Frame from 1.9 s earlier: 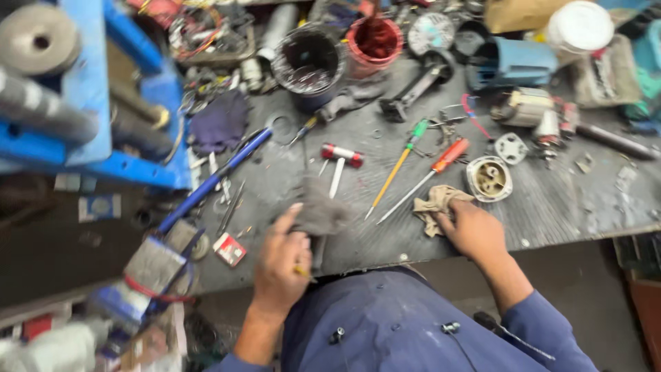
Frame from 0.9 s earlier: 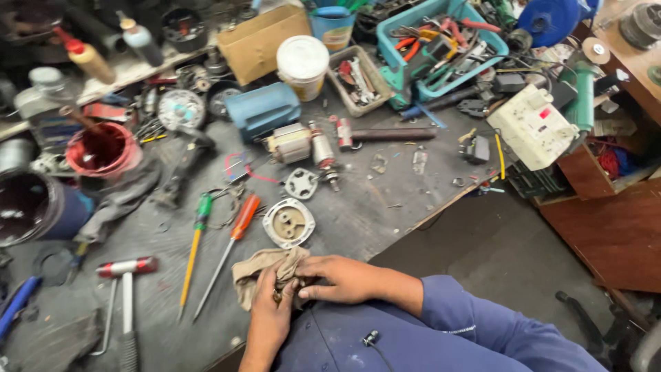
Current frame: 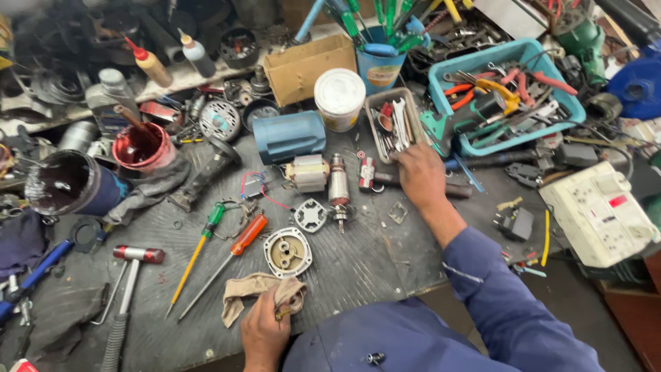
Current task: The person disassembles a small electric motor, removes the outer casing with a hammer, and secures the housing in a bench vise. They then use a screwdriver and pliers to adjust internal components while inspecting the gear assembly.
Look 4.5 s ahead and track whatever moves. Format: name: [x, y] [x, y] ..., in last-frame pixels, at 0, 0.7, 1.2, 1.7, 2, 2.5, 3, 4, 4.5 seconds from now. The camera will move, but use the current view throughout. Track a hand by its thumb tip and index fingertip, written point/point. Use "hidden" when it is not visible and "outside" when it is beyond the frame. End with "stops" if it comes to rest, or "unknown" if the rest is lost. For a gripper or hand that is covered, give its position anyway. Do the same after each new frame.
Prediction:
beige rag: [260, 292] [256, 290] [255, 278] stops
small yellow tester screwdriver: [281, 312] [261, 320] outside outside outside outside outside outside outside
left hand: [287, 305]/[276, 287] [271, 294]/[255, 281] [185, 371]/[166, 356] outside outside outside outside outside outside
right hand: [398, 162]/[392, 156] [366, 120]/[378, 111] unknown

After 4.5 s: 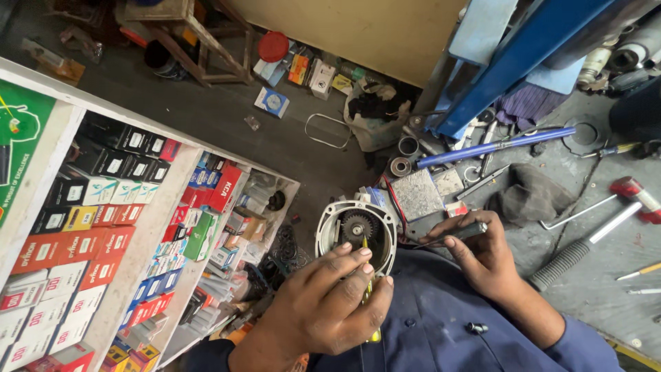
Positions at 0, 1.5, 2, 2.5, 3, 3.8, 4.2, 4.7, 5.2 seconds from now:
small yellow tester screwdriver: [369, 286] [298, 278] [342, 253] [348, 253] [348, 250] [352, 248] [350, 249] [352, 254] [353, 256]
slim dark-handled screwdriver: [459, 234] [376, 261] [375, 262] [373, 259] [367, 254] stops
left hand: [378, 298]/[382, 281] [284, 335]/[300, 306] [312, 344]/[311, 327] [323, 344]/[323, 331] [333, 342]/[319, 325] [331, 333]/[331, 326] [332, 333]/[331, 327] [347, 340]/[335, 323] [351, 340]/[342, 325]
right hand: [450, 241]/[462, 225] [410, 368]/[393, 354] [422, 364]/[409, 357] [416, 359]/[402, 350] [386, 354]/[379, 336] [393, 353]/[387, 334] [397, 353]/[388, 336] [397, 352]/[391, 339] [385, 339]/[387, 338]

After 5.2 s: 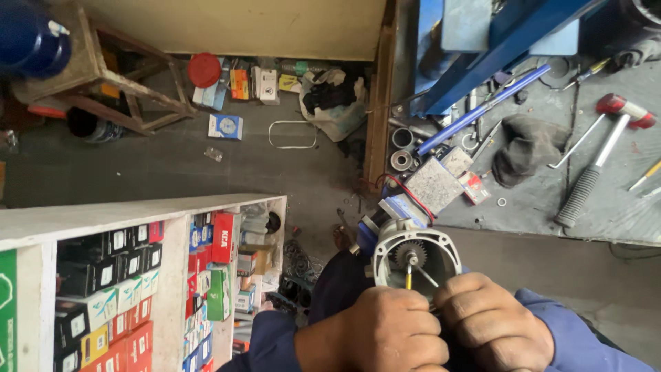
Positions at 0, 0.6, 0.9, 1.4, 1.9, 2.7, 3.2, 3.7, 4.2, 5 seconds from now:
small yellow tester screwdriver: [409, 280] [402, 285] [401, 287] [397, 280] [405, 278] [410, 276] [403, 277] [402, 276] [402, 277] [397, 271]
left hand: [449, 368]/[432, 356] [420, 361]/[412, 360] [421, 357]/[410, 357] [408, 367]/[399, 358] outside/[394, 364] outside/[407, 363] outside/[408, 366] [403, 371]/[401, 363] outside/[402, 363] outside/[394, 358]
right hand: [496, 367]/[487, 357] [463, 368]/[477, 356] [452, 366]/[465, 356] [488, 364]/[484, 356] outside/[483, 364] outside/[484, 359] outside/[484, 362] outside/[482, 362] [468, 368]/[465, 360] outside/[462, 365]

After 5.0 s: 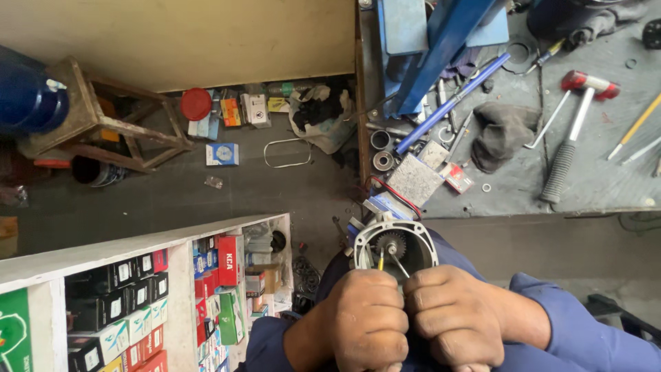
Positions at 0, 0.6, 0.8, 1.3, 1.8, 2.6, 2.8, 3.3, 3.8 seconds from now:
small yellow tester screwdriver: [381, 263] [406, 313] [461, 324] [589, 235] outside [657, 173] stops
slim dark-handled screwdriver: [403, 269] [487, 348] [565, 359] outside outside outside outside outside hidden
left hand: [411, 362]/[384, 346] outside outside outside outside outside outside outside outside
right hand: [456, 359]/[452, 345] outside outside outside outside outside outside outside outside

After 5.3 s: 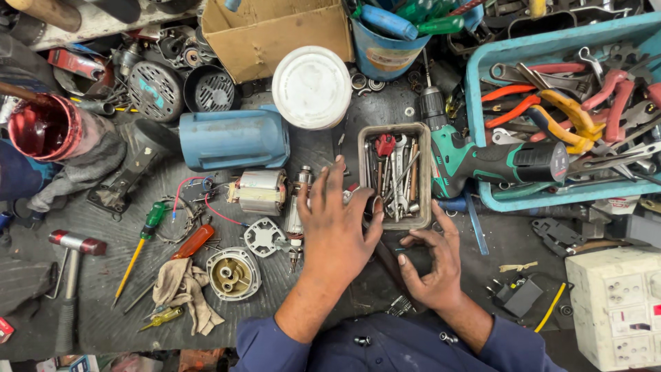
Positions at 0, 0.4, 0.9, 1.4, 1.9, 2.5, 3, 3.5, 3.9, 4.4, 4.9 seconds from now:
small grey tray of wrenches: [395, 176] [395, 176] [395, 176] [395, 176] [395, 176] [375, 165] [389, 171] [390, 178] stops
green cordless drill: [480, 161] [480, 161] [480, 161] [480, 161] [480, 161] [490, 163] [599, 252] [576, 165] [569, 168] stops
black tape roll: [374, 205] [378, 214] [361, 217] [350, 211] [367, 211] stops
left hand: [380, 216]/[369, 192] [371, 212]/[358, 194] [353, 212]/[353, 195] [341, 212]/[346, 193] [397, 240]/[398, 212] [374, 224]/[385, 209] [384, 227]/[393, 216] [389, 258]/[399, 220] [383, 267]/[394, 240] [379, 261]/[385, 237] [374, 258]/[376, 247]
right hand: [404, 252]/[415, 228] [403, 253]/[412, 233] [403, 252]/[412, 233] [403, 253]/[411, 235] [407, 255]/[433, 226] [516, 167]/[581, 145] outside [587, 221]/outside [397, 253]/[408, 226] [387, 241]/[397, 206] [373, 242]/[384, 191]

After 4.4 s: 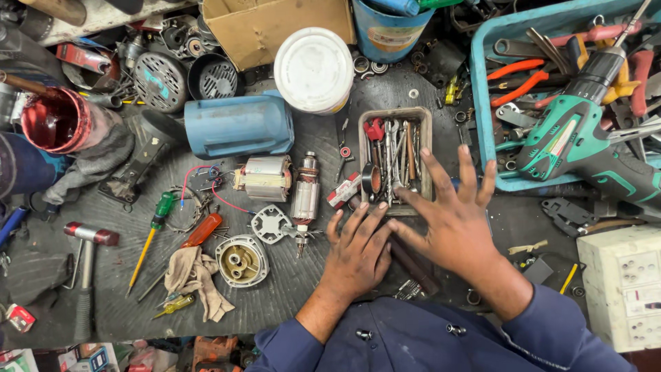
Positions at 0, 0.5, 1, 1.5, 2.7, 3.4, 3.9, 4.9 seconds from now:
left hand: [386, 246]/[392, 221] [381, 243]/[382, 232] [380, 246]/[385, 229] stops
right hand: [393, 225]/[402, 190] [380, 226]/[389, 175] [380, 232]/[381, 181] [370, 224]/[379, 172] [390, 190]/[387, 180] [386, 206]/[384, 187] [392, 209]/[382, 193] [394, 201]/[388, 177]

